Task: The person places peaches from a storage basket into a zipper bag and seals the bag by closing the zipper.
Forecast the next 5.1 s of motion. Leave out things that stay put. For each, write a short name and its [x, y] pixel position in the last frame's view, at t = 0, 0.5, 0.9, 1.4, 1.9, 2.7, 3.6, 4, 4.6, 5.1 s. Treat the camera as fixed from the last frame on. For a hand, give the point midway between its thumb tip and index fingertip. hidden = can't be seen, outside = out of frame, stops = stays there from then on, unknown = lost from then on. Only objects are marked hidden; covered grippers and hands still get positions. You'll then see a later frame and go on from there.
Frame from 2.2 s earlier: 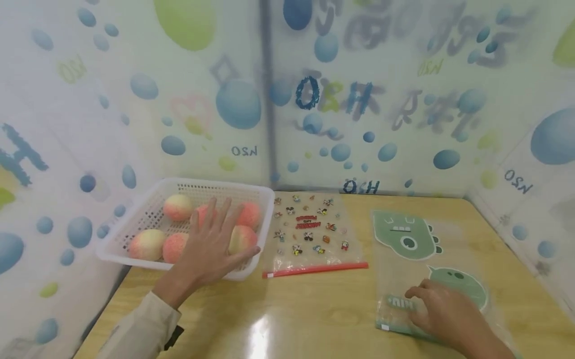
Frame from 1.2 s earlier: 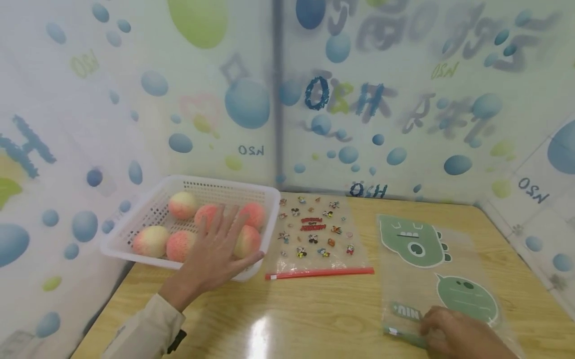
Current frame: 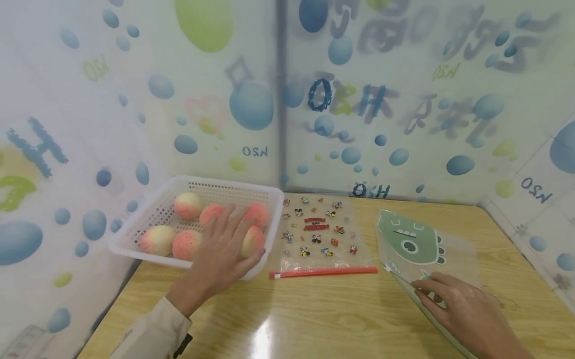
clear zipper bag with green cartoon print: [428, 274] [425, 273] [422, 273] [415, 272] [412, 271] [409, 270] [407, 274] [407, 274] [403, 273] [402, 272]
left hand: [253, 234] [263, 237] [271, 245] [296, 257] [321, 267] [358, 287] [357, 281] [356, 279] [352, 264] [349, 261]
right hand: [409, 295] [402, 293] [398, 292] [386, 290] [376, 289] [361, 285] [358, 283] [360, 283] [387, 323] [405, 316]

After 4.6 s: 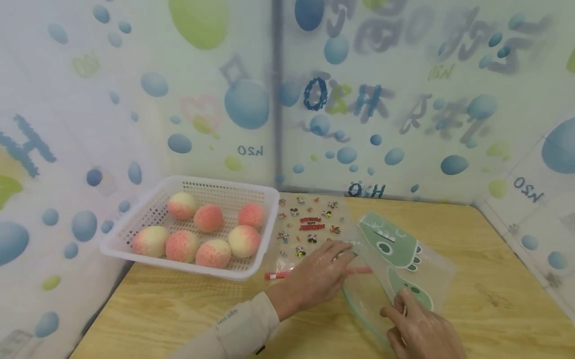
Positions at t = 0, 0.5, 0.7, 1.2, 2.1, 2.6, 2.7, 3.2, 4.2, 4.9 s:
left hand: [348, 264] [345, 261] [344, 261] [346, 261] [339, 260] [340, 261] [339, 262] [335, 262] [281, 235] [248, 229]
right hand: [383, 323] [401, 315] [405, 312] [415, 298] [408, 302] [397, 299] [398, 300] [389, 302] stops

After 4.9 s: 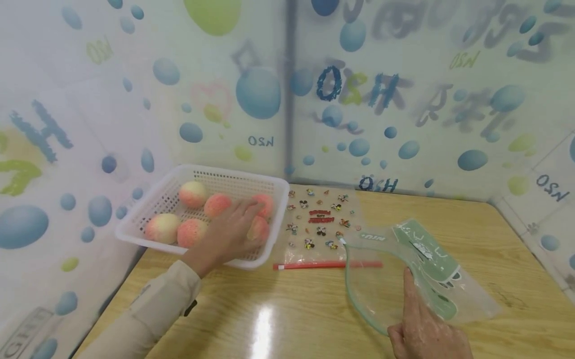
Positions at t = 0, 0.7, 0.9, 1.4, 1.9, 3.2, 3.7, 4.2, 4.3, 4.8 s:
pink and yellow peach: [254, 230] [254, 230] [255, 231] [256, 232] [256, 231] [275, 223] [296, 233] [322, 256] [327, 260] [348, 280]
left hand: [258, 221] [256, 229] [256, 229] [256, 227] [256, 230] [271, 227] [292, 237] [316, 259] [321, 264] [343, 284]

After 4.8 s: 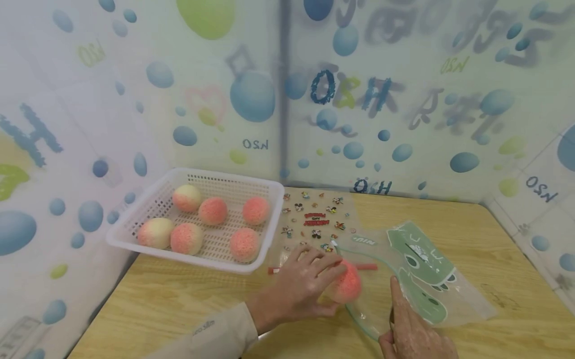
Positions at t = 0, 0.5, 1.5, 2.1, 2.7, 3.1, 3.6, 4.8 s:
pink and yellow peach: [343, 282] [358, 299] [398, 274] stops
left hand: [338, 287] [354, 305] [332, 288] [308, 269] [287, 251] [274, 241] [256, 234] unknown

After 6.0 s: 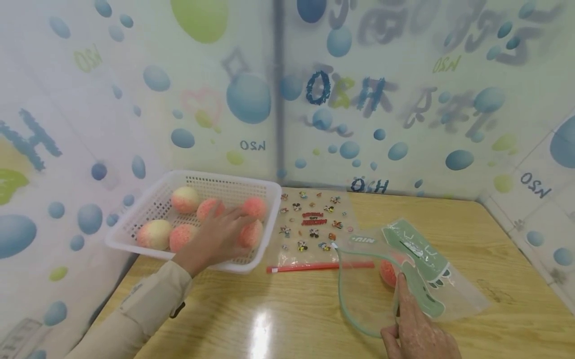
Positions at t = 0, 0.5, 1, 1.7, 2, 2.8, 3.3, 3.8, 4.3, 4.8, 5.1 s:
pink and yellow peach: [248, 234] [249, 229] [250, 221] [271, 231] [281, 238] [316, 261] [336, 278] [351, 287] [366, 276] [384, 294] [384, 294]
left hand: [250, 235] [248, 231] [249, 226] [268, 235] [278, 242] [311, 271] [335, 287] [348, 297] [332, 292] [317, 287] [308, 280]

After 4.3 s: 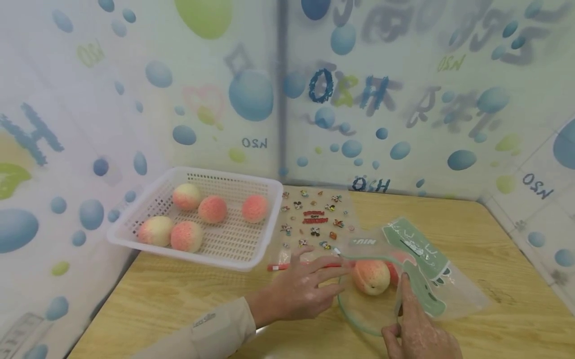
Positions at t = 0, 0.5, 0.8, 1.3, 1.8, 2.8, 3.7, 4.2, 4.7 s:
pink and yellow peach: [371, 275] [388, 294] stops
left hand: [334, 291] [319, 285] [310, 278] [286, 257] [273, 242] [224, 220] unknown

